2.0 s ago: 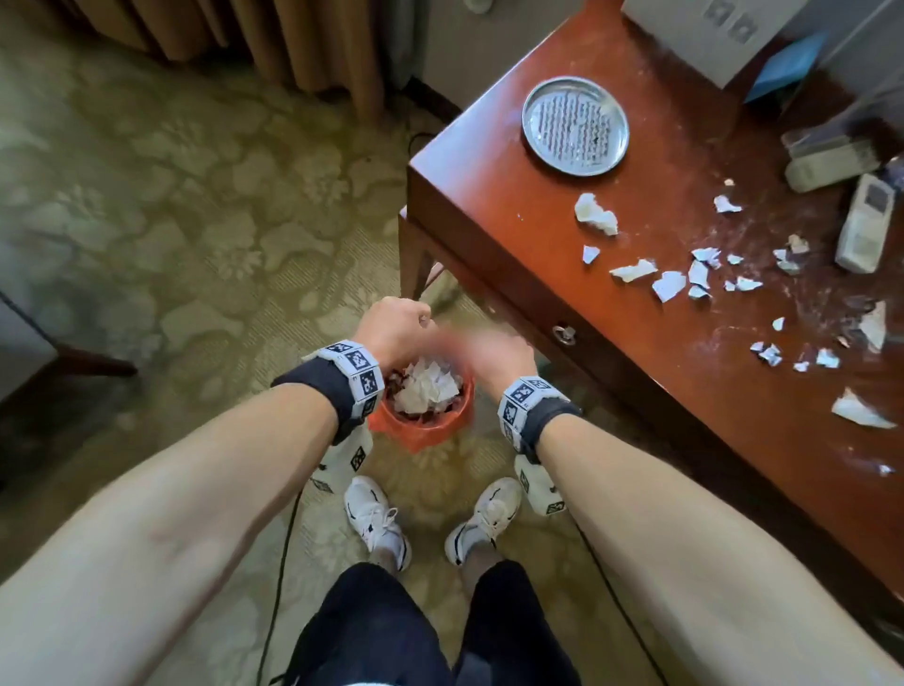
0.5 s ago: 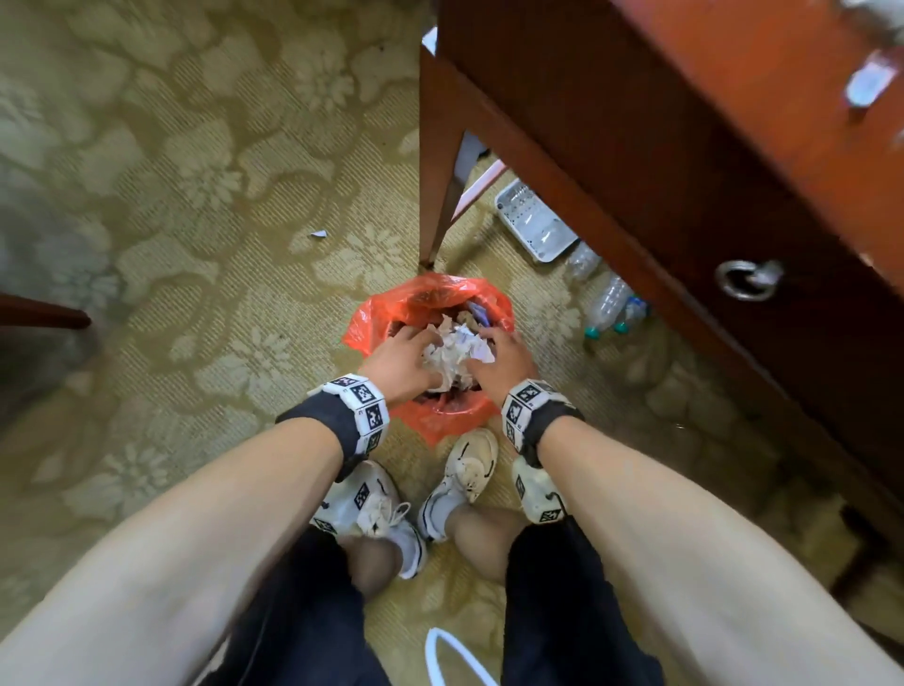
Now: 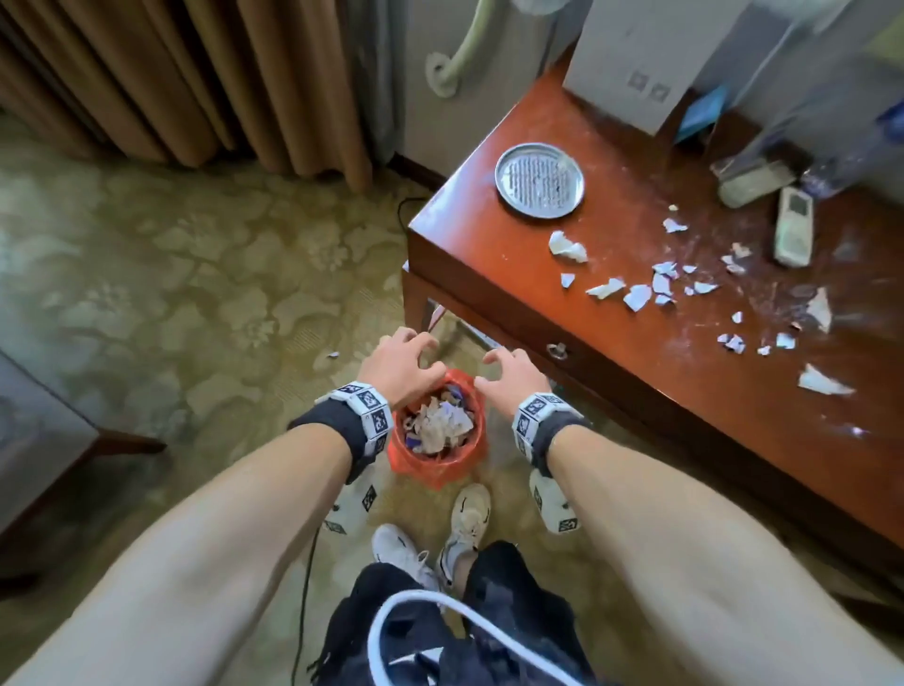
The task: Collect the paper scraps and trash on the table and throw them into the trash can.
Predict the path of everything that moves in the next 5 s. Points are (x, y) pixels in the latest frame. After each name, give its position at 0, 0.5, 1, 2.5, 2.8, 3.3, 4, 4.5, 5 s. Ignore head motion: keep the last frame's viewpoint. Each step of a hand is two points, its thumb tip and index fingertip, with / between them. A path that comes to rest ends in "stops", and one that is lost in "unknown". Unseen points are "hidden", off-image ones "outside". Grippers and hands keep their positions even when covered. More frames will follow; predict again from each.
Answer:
handful of torn white paper scraps: (664, 286) (664, 286) (664, 286) (672, 282) (664, 285) (674, 294) (711, 320) (693, 308) (659, 297)
left hand: (441, 364)/(436, 351) (544, 299)/(538, 268) (621, 283)/(607, 240) (678, 261)/(686, 222) (666, 272)/(680, 235) (664, 292)/(683, 259) (709, 319)/(732, 283) (692, 306)/(705, 279) (652, 310)/(666, 278)
right hand: (476, 378)/(485, 364) (596, 323)/(605, 297) (725, 309)/(727, 283) (711, 271)/(721, 250) (697, 276)/(704, 254) (684, 301)/(694, 277) (777, 364)/(816, 371) (741, 321)/(781, 314) (660, 322)/(697, 284)

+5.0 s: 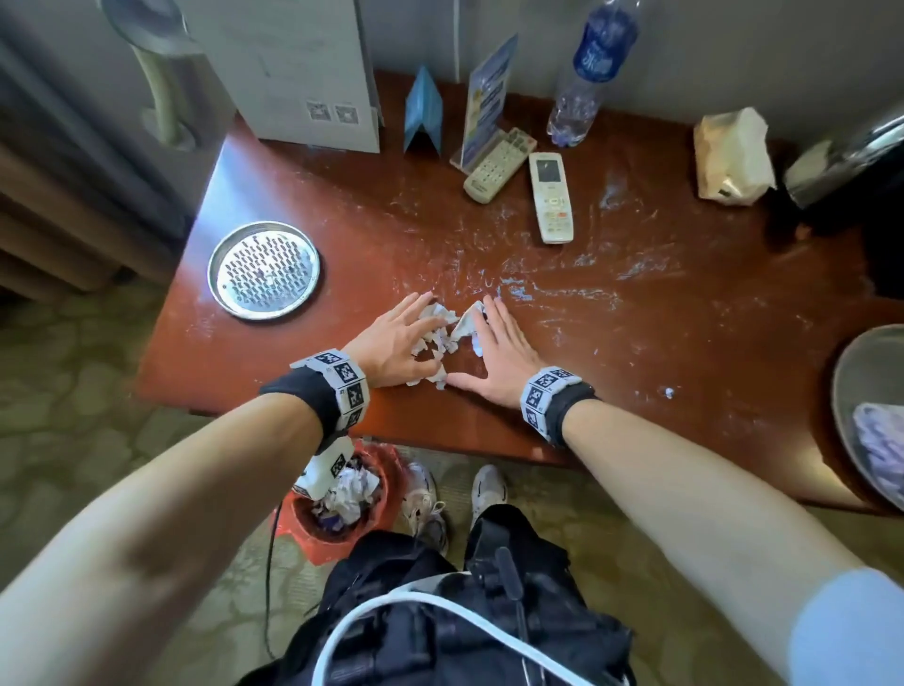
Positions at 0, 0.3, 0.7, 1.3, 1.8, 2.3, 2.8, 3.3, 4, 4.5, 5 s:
handful of torn white paper scraps: (446, 337) (416, 343) (419, 334) (417, 332) (428, 343) (426, 343) (401, 365) (366, 395) (334, 471) (324, 497) (334, 495)
left hand: (437, 362)/(444, 314) (391, 390)/(405, 320) (418, 371)/(414, 309) (420, 359)/(420, 310) (412, 348)/(397, 339) (408, 343)/(394, 353) (400, 314)/(387, 335) (349, 394)/(333, 435) (247, 561)/(232, 596) (311, 502)/(306, 518) (329, 510)/(320, 494)
right hand: (447, 375)/(476, 306) (423, 375)/(436, 309) (432, 372)/(428, 317) (436, 353)/(437, 335) (441, 351)/(440, 334) (432, 336)/(459, 344) (452, 306)/(477, 321) (406, 368)/(428, 368) (294, 541)/(310, 557) (329, 480)/(346, 496) (345, 505)/(343, 479)

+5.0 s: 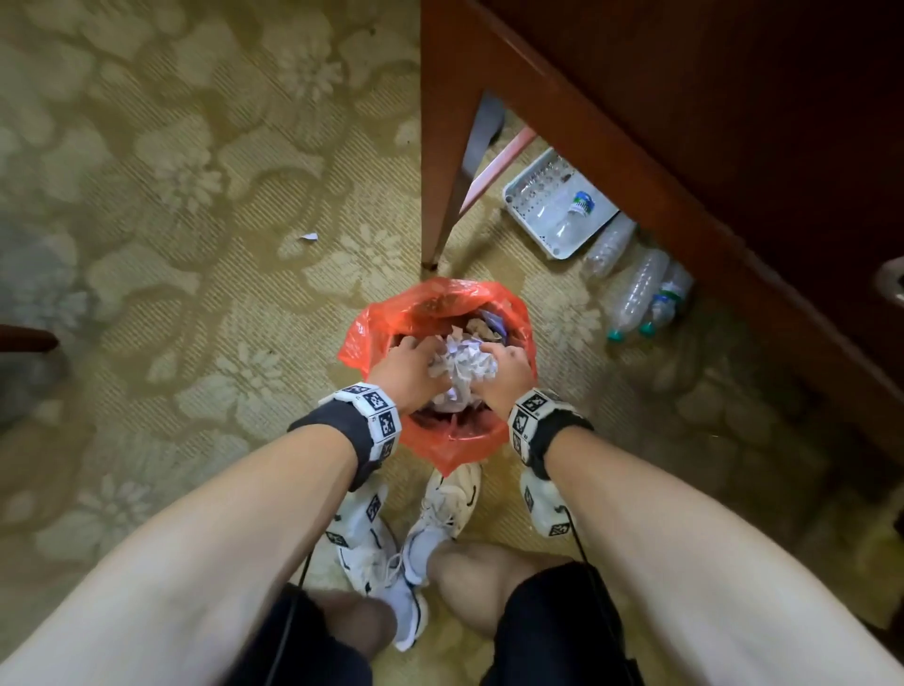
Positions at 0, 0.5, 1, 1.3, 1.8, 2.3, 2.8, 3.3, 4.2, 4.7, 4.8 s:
left hand: (449, 379)/(441, 349) (495, 432)/(470, 349) unknown
right hand: (473, 387)/(480, 351) (575, 437)/(600, 371) unknown

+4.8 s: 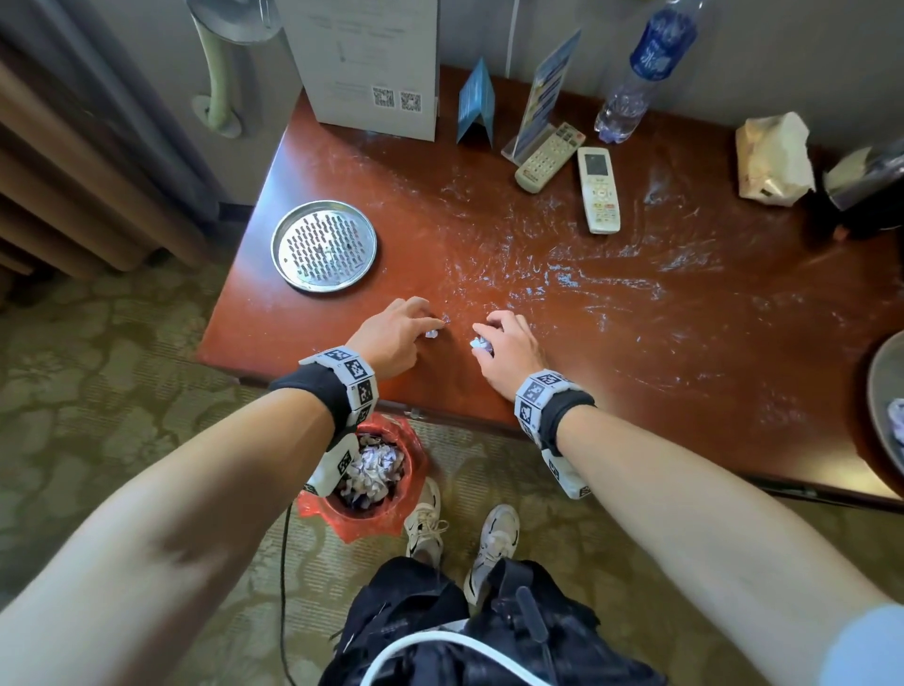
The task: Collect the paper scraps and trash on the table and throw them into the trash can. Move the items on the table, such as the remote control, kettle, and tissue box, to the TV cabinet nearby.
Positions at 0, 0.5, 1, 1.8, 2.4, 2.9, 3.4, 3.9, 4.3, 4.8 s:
small white paper scraps: (479, 344) (478, 342) (478, 339) (373, 463) (367, 467) (365, 469) (343, 481) hidden hidden hidden
left hand: (407, 340)/(440, 324) (421, 338)/(427, 343) (415, 347)/(421, 351) (307, 460)/(324, 453) (286, 525)/(299, 521) (342, 492)/(349, 485) (344, 491)/(333, 479) (285, 513)/(275, 488) (314, 454)/(305, 416) (573, 334)/(554, 295)
right hand: (479, 345)/(476, 327) (477, 339)/(471, 341) (489, 334)/(480, 338) (390, 431)/(380, 432) (347, 489)/(342, 487) (378, 464)/(374, 463) (368, 482)/(363, 467) (341, 502)/(336, 468) (421, 448)/(414, 403) (705, 367)/(703, 312)

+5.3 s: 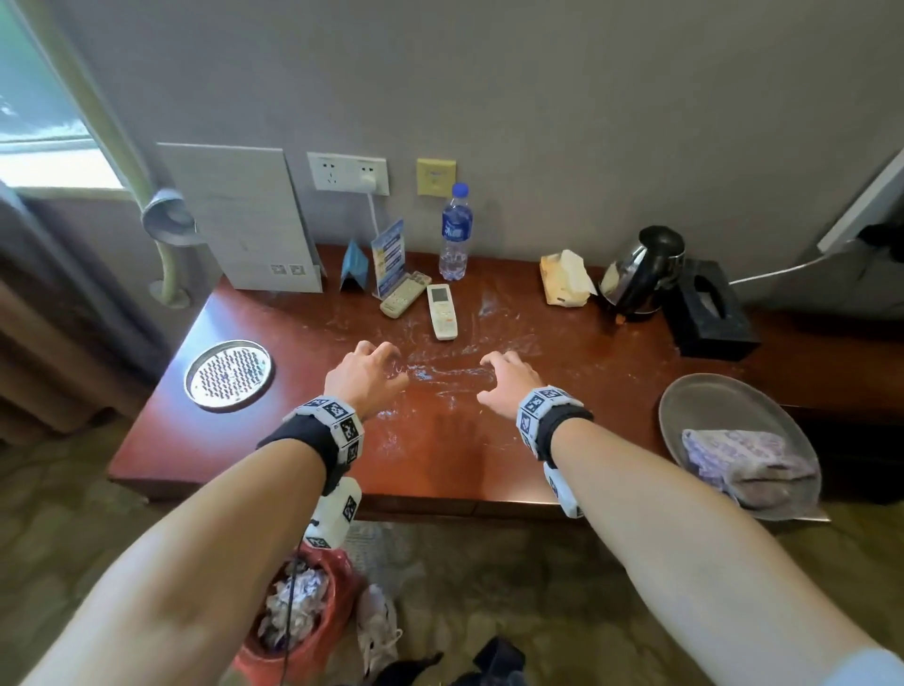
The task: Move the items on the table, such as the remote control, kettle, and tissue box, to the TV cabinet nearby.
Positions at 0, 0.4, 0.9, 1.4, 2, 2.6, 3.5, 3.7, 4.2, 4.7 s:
round perforated metal tray: (227, 375) (227, 375) (227, 375) (227, 375) (229, 369) (289, 338) (382, 338) (373, 338) (373, 332) (431, 322)
white remote control with screen: (442, 311) (442, 311) (442, 311) (442, 311) (442, 311) (442, 311) (442, 311) (437, 303) (440, 303) (505, 323)
left hand: (406, 372)/(399, 357) (345, 328)/(342, 315) (283, 355)/(276, 345) (239, 401)/(209, 368) (241, 402)/(206, 362) (298, 368)/(278, 314) (344, 318)/(359, 313) (336, 325)/(347, 317) (338, 315)/(347, 310) (402, 302)/(412, 294)
right hand: (484, 393)/(483, 363) (412, 352)/(416, 326) (345, 365)/(349, 343) (272, 377)/(272, 351) (257, 358)/(261, 353) (311, 323)/(309, 320) (419, 304)/(417, 305) (424, 307)/(443, 297) (432, 312)/(443, 294) (492, 327)/(511, 308)

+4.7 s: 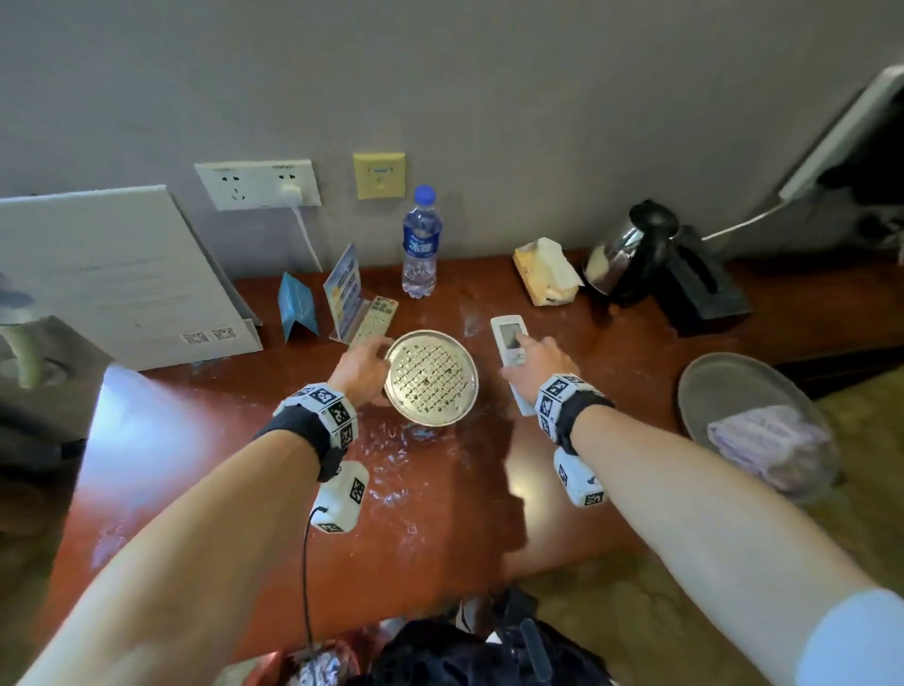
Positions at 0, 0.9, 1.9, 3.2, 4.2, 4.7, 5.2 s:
round perforated metal tray: (431, 378) (826, 431) (891, 311) (748, 298) (732, 290) (751, 292) (751, 292)
white remote control with screen: (513, 354) (886, 435) outside (805, 285) (782, 276) (860, 268) (860, 268)
left hand: (388, 361)/(397, 345) (753, 415)/(759, 384) (841, 302)/(844, 289) (733, 302)/(716, 298) (756, 316)/(714, 284) (821, 299)/(788, 276) (868, 321)/(829, 299)
right hand: (504, 367)/(517, 335) (885, 454)/(879, 421) outside (792, 297)/(779, 282) (769, 289)/(757, 273) (837, 287)/(824, 267) (873, 291)/(853, 267)

